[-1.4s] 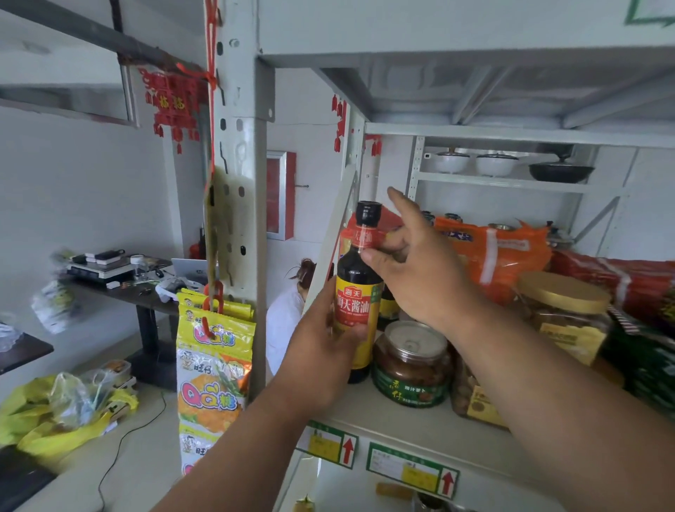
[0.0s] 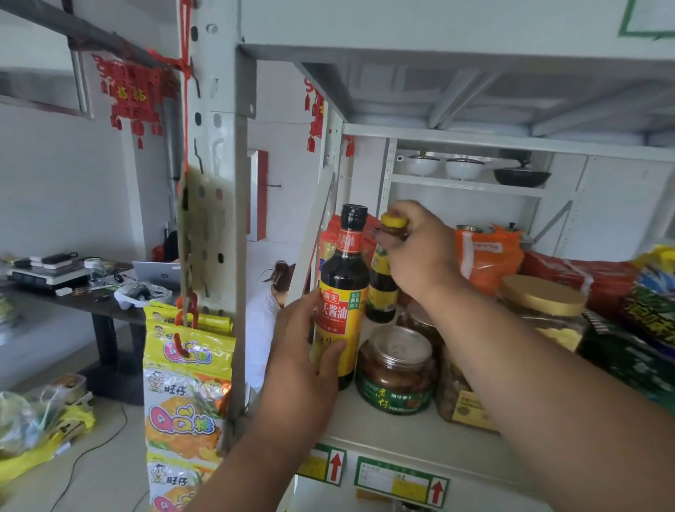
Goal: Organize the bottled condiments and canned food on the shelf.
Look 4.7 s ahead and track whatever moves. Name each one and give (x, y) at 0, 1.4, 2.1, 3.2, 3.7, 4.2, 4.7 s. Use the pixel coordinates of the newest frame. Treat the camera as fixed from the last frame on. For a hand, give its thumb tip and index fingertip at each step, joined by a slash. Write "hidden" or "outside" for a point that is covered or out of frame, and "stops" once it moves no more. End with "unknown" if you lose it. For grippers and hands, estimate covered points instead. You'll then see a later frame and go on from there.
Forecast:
small yellow-capped sauce bottle: (385, 270) (519, 296) (467, 285) (377, 285) (385, 273) stops
squat jar with green label: (395, 372) (395, 372) (395, 372) (395, 372) (399, 375) (410, 351) (442, 365)
left hand: (336, 339)/(321, 290) (567, 358)/(525, 297) (409, 314)/(423, 294) (386, 359)/(379, 339) (369, 368)/(376, 354) (379, 369)/(374, 337) (453, 341)/(461, 328)
right hand: (382, 231)/(389, 205) (540, 226)/(516, 208) (459, 224)/(461, 185) (364, 258)/(380, 236) (376, 365)/(376, 339) (397, 322)/(401, 286) (460, 336)/(444, 305)

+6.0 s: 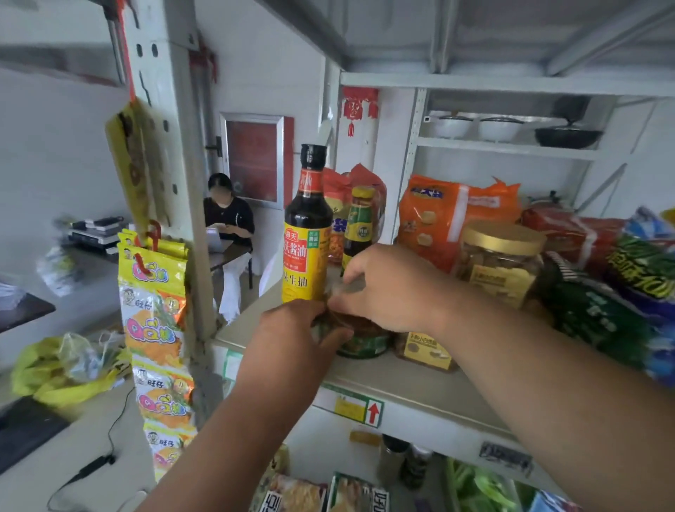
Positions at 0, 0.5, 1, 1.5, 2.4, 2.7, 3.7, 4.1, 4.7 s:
gold-lidded clear jar: (499, 266) (506, 274) (516, 252) (502, 244) (360, 265) stops
gold-lidded clear jar: (427, 348) (427, 348) (427, 348) (427, 348) (427, 348) (427, 348) (457, 311) (478, 311) (444, 338)
left hand: (350, 325)/(336, 314) (504, 290)/(479, 246) (518, 279)/(483, 223) (506, 264)/(471, 213) (354, 276)/(339, 248) (369, 273)/(341, 227) (450, 325)/(419, 286) (469, 323)/(444, 286) (433, 355)/(421, 316)
right hand: (324, 297)/(347, 297) (481, 230)/(479, 210) (508, 221)/(505, 196) (496, 201)/(488, 177) (359, 258)/(358, 218) (395, 274)/(393, 208) (474, 292)/(443, 241) (492, 293)/(457, 242) (424, 336)/(400, 269)

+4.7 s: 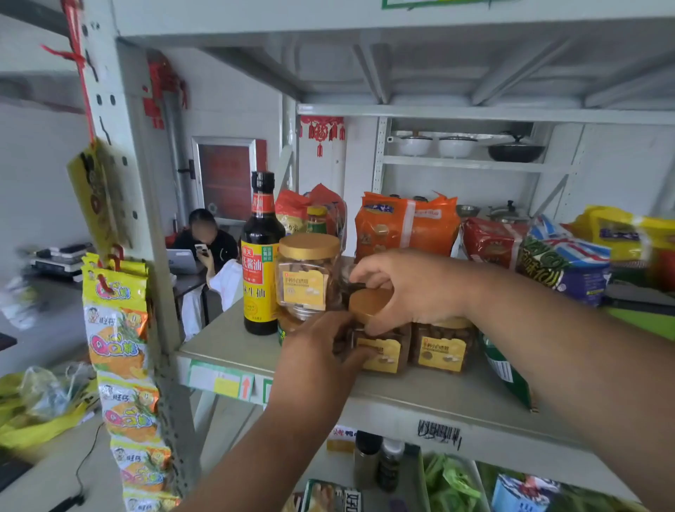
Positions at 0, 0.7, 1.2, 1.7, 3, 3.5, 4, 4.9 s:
gold-lidded clear jar: (308, 274) (308, 274) (308, 274) (308, 274) (308, 274) (308, 274) (311, 271) (419, 272)
gold-lidded clear jar: (379, 333) (385, 319) stops
gold-lidded clear jar: (443, 342) (442, 335) (455, 323) (458, 305) (451, 338) stops
left hand: (375, 349)/(363, 316) (373, 345)/(375, 320) (447, 344)/(426, 320) (440, 315)/(425, 290) (411, 329)/(413, 311) (373, 301)/(367, 281) (303, 295)/(290, 252) (408, 294)/(399, 252)
right hand: (364, 332)/(345, 276) (436, 344)/(401, 272) (441, 316)/(419, 245) (460, 275)/(432, 253) (434, 332)/(413, 293) (386, 292)/(377, 254) (296, 275)/(300, 235) (412, 274)/(414, 234)

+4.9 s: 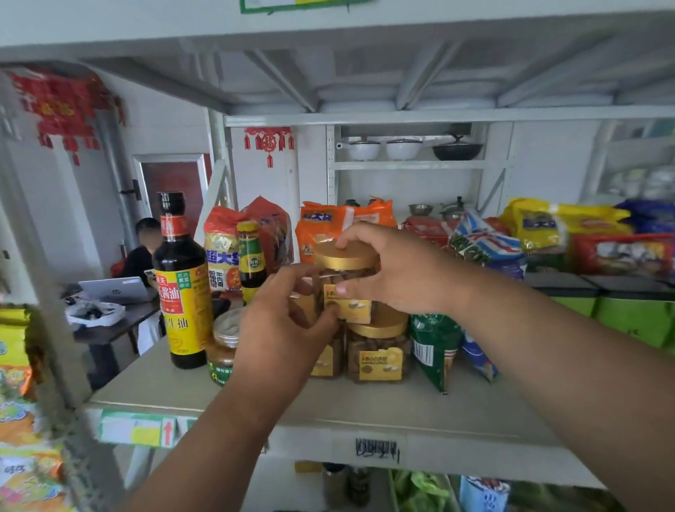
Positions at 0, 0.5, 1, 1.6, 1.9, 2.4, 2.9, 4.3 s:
green shrimp snack bag: (436, 343) (435, 320) (458, 308) (419, 335) (408, 383) (427, 384) (454, 347) (465, 346)
blue snack bag: (487, 274) (487, 274) (487, 274) (487, 274) (487, 274) (487, 274) (487, 274) (528, 308)
left hand: (334, 307)/(319, 265) (429, 349)/(421, 318) (490, 347)/(436, 293) (379, 358)/(376, 320) (391, 432)/(348, 333) (432, 442)/(342, 318) (447, 381)/(431, 323) (472, 314)/(490, 247)
right hand: (334, 287)/(335, 245) (421, 294)/(406, 257) (452, 287)/(436, 275) (460, 338)/(473, 305) (436, 414)/(450, 375) (477, 416)/(480, 387) (467, 386)/(473, 329) (592, 254)/(582, 236)

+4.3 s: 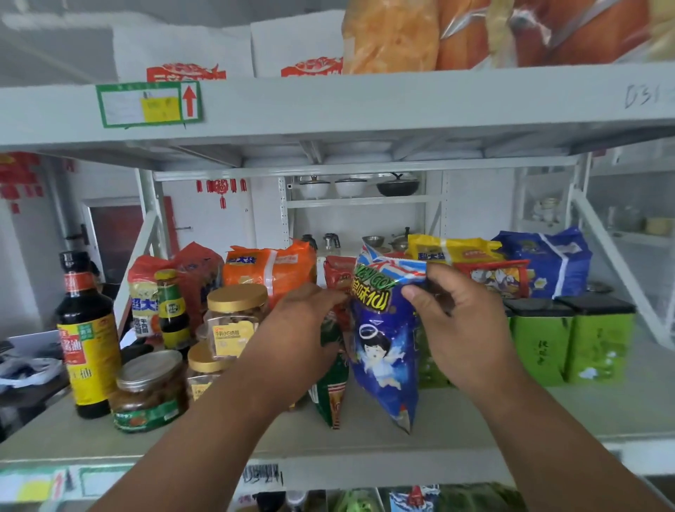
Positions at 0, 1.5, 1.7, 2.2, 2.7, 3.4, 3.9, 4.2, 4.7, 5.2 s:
blue snack bag: (385, 333) (397, 314) (392, 307) (374, 292) (376, 296) (370, 313) (366, 331) (366, 330) (384, 337) (391, 330)
left hand: (338, 341)/(349, 284) (386, 338)/(365, 267) (376, 324)/(361, 257) (370, 295)/(355, 232) (372, 321)/(361, 242) (343, 345)/(346, 253) (347, 339)/(345, 266) (359, 344)/(349, 266) (404, 291)/(397, 243) (399, 274)/(394, 268)
right hand: (409, 287)/(406, 273) (420, 335)/(433, 272) (403, 320)/(424, 259) (380, 300)/(407, 245) (379, 309)/(425, 230) (373, 320)/(390, 253) (359, 339)/(378, 274) (363, 346)/(385, 264) (422, 280)/(413, 257) (428, 295)/(420, 284)

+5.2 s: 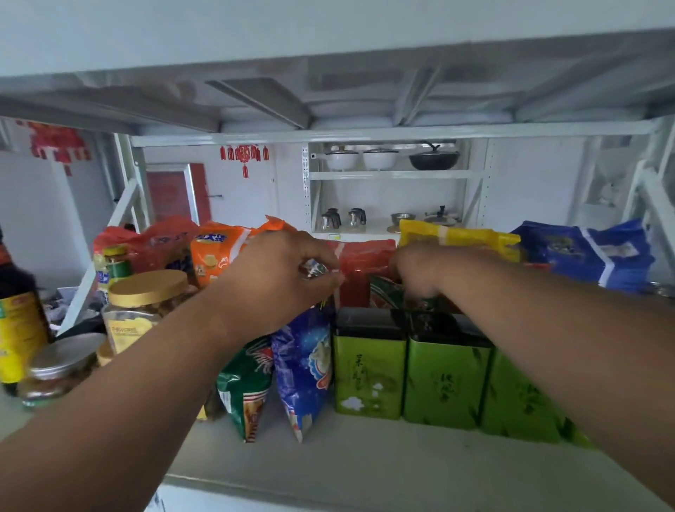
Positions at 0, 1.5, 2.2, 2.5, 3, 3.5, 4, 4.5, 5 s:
green shrimp snack bag: (406, 296) (216, 322) (310, 361) (293, 387) (272, 407) (360, 468) (413, 261) (404, 264) (428, 299)
left hand: (341, 276)/(339, 267) (202, 338)/(213, 282) (230, 450)/(235, 354) (246, 442)/(232, 321) (216, 455)/(218, 328) (270, 442)/(263, 332) (392, 250)/(385, 195) (388, 248)/(384, 227) (431, 267)/(407, 266)
right hand: (409, 297)/(404, 281) (267, 338)/(319, 250) (300, 398)/(330, 330) (337, 420)/(325, 368) (337, 459)/(366, 371) (368, 488)/(382, 395) (461, 229)/(467, 210) (427, 244)/(423, 224) (494, 254)/(496, 239)

